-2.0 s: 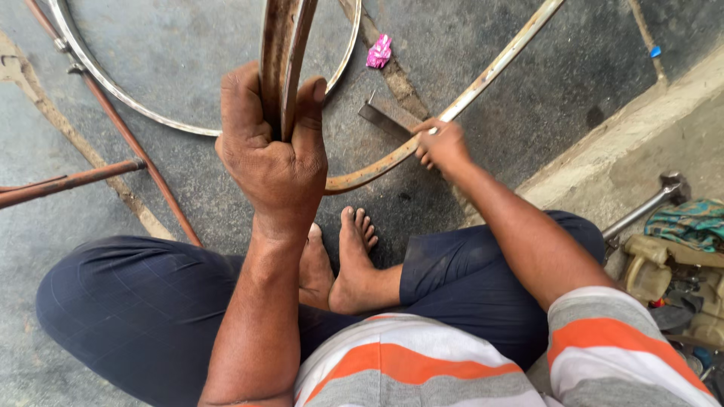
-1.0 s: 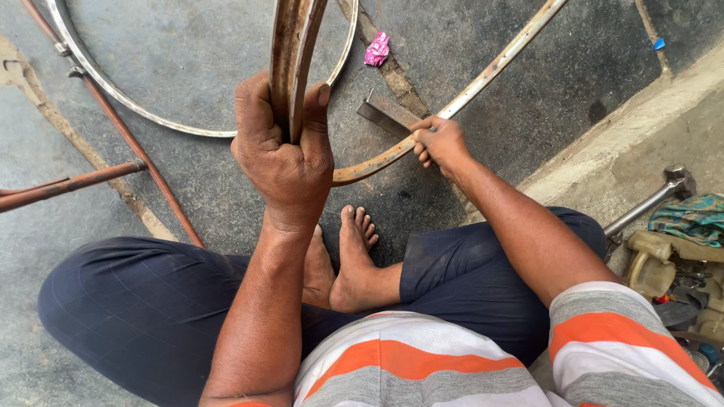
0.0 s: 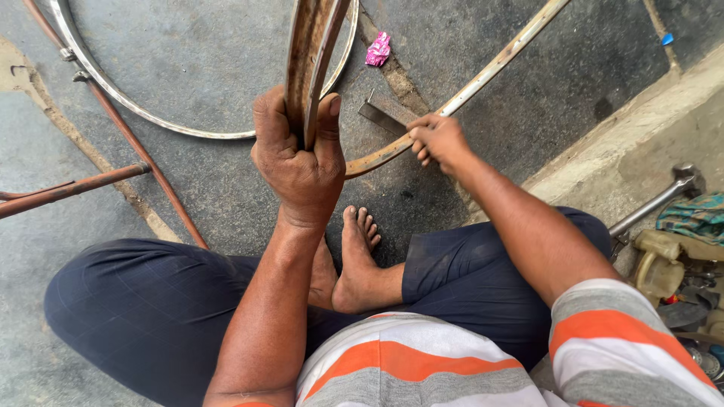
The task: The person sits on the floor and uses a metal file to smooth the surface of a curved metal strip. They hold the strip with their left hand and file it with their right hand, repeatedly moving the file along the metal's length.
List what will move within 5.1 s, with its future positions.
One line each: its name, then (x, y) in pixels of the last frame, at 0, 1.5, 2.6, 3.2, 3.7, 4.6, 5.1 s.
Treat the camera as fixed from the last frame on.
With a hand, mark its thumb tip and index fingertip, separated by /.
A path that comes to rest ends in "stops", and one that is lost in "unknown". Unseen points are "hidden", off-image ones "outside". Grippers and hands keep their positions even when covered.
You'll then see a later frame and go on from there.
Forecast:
rusty bicycle wheel rim: (394, 148) (440, 195) (415, 183) (415, 180) (408, 189) (407, 182) (409, 171)
small metal file: hidden (442, 121) (429, 125) (424, 131) (419, 136) (424, 136) (446, 121)
left hand: (337, 101)/(307, 96) (361, 150)/(287, 150) (358, 104)/(303, 142) (346, 101)/(295, 143) (338, 99)/(296, 137) (326, 82)/(295, 125) (328, 82)/(297, 129)
right hand: (419, 130)/(414, 126) (439, 125)/(436, 121) (426, 128)/(424, 125) (429, 126)/(425, 124) (419, 134)/(415, 132) (422, 132)/(419, 129) (428, 130)/(423, 127)

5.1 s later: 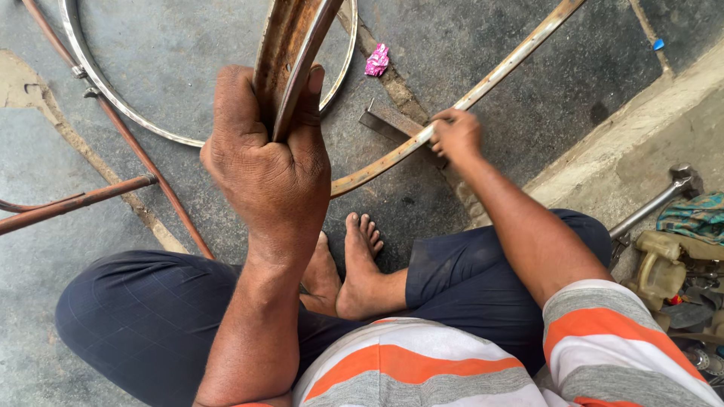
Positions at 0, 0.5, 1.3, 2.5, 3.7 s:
rusty bicycle wheel rim: (394, 156) (395, 156) (400, 151) (405, 148) (415, 164)
small metal file: (445, 121) (429, 133) (442, 121) (433, 129) hidden
left hand: (314, 72)/(287, 118) (314, 69)/(297, 111) (309, 75)/(302, 101) (327, 83)/(315, 106) (288, 92)/(286, 109)
right hand: (427, 130)/(422, 127) (425, 128)/(421, 124) (431, 128)/(427, 123) (430, 128)/(427, 124) (461, 157)/(461, 150)

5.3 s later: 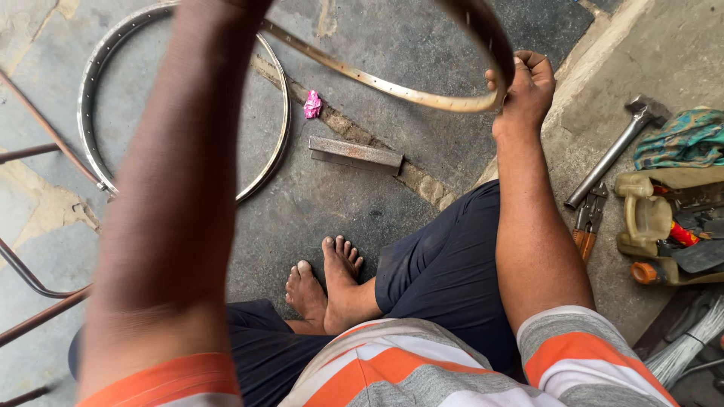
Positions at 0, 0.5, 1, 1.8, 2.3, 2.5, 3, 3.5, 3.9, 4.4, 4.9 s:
rusty bicycle wheel rim: (424, 98) (360, 93) (322, 164) (275, 131) (242, 107) (244, 100) (255, 107) (261, 110) (268, 117) stops
small metal file: hidden hidden (411, 104) (386, 115) (379, 126) (399, 98) (381, 128) (398, 103) (388, 127) (383, 125) (386, 116)
left hand: outside (292, 57)/(272, 63) (244, 120)/(225, 129) (160, 73)/(156, 93) (160, 46)/(152, 56) (161, 53)/(153, 53) (165, 49)/(163, 70) (166, 49)/(166, 75) (165, 53)/(165, 82) (169, 54)/(167, 92) (172, 57)/(173, 96)
right hand: (515, 57)/(516, 54) (512, 68)/(514, 63) (410, 115)/(407, 105) (384, 119)/(381, 119) (381, 117)/(377, 115) (391, 107)/(385, 104) (380, 118)/(379, 118) (386, 117)/(383, 116) (386, 126)/(383, 124) (380, 128)/(377, 125) (376, 125)/(373, 123)

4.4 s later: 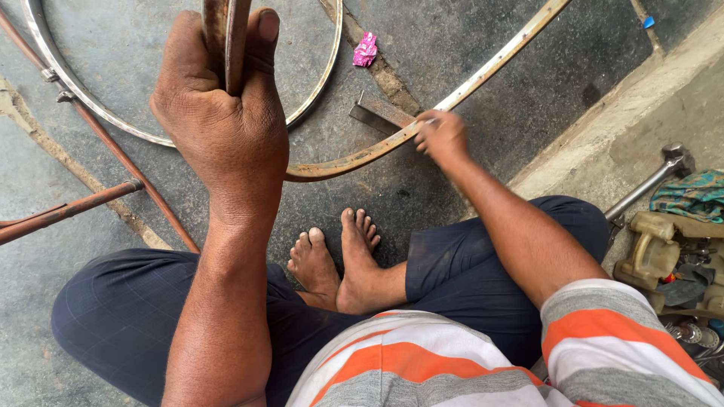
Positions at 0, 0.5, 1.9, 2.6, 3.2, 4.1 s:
small metal file: (429, 122) (438, 115) (424, 128) (408, 136) (425, 123) (462, 99)
left hand: (265, 20)/(243, 74) (265, 23)/(248, 79) (278, 43)/(264, 91) (283, 49)/(274, 81) (279, 52)/(274, 86) (243, 38)/(224, 72)
right hand: (425, 125)/(421, 120) (423, 121)/(420, 118) (422, 123)/(418, 119) (410, 129)/(407, 125) (412, 127)/(409, 122) (455, 107)/(457, 98)

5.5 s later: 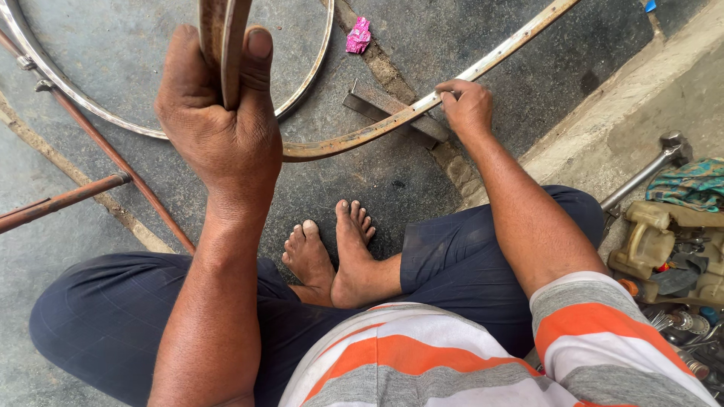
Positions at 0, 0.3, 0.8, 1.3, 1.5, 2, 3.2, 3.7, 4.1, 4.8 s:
rusty bicycle wheel rim: (382, 127) (378, 131) (379, 133) (382, 136) (383, 141) (384, 136) (382, 140) (385, 137) (387, 129) (391, 125)
small metal file: (451, 94) (448, 98) (429, 109) (434, 110) (425, 125) (435, 111) (412, 127) (427, 119) (438, 107) (428, 106)
left hand: (261, 43)/(257, 77) (261, 44)/(254, 75) (248, 43)/(251, 63) (238, 39)/(242, 72) (233, 35)/(237, 71) (230, 38)/(236, 64) (248, 50)/(252, 82) (247, 54)/(250, 83) (246, 55)/(250, 86) (278, 70)/(274, 89)
right hand: (443, 96)/(438, 90) (435, 103)/(429, 97) (424, 110)/(419, 104) (424, 112)/(419, 105) (424, 115)/(418, 111) (428, 111)/(423, 107) (410, 121)/(404, 117) (411, 120)/(405, 116) (414, 121)/(409, 116) (412, 114)/(408, 109)

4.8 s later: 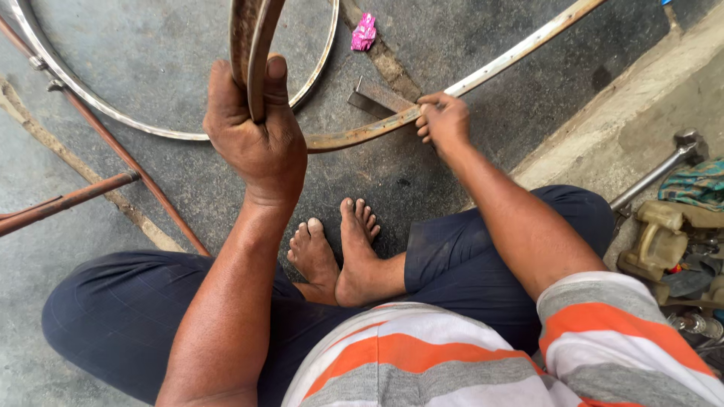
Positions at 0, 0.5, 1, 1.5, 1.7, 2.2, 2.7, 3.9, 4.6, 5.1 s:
small metal file: (433, 105) (414, 118) (457, 90) (447, 90) (454, 86) (420, 103) (420, 104) (411, 107) (419, 104) (445, 91)
left hand: (277, 69)/(274, 88) (281, 71)/(277, 87) (253, 59)/(259, 91) (238, 65)/(253, 106) (239, 66)/(255, 105) (237, 70)/(252, 108) (238, 70)/(254, 107) (253, 75)/(264, 106) (263, 83)/(272, 111) (268, 86)/(275, 118)
right hand: (417, 114)/(413, 108) (411, 119)/(407, 114) (445, 95)/(443, 88) (445, 91)/(442, 85) (441, 90)/(438, 86) (415, 101)/(411, 96) (410, 106)/(406, 102) (406, 106)/(401, 101) (420, 99)/(415, 93) (424, 98)/(419, 90)

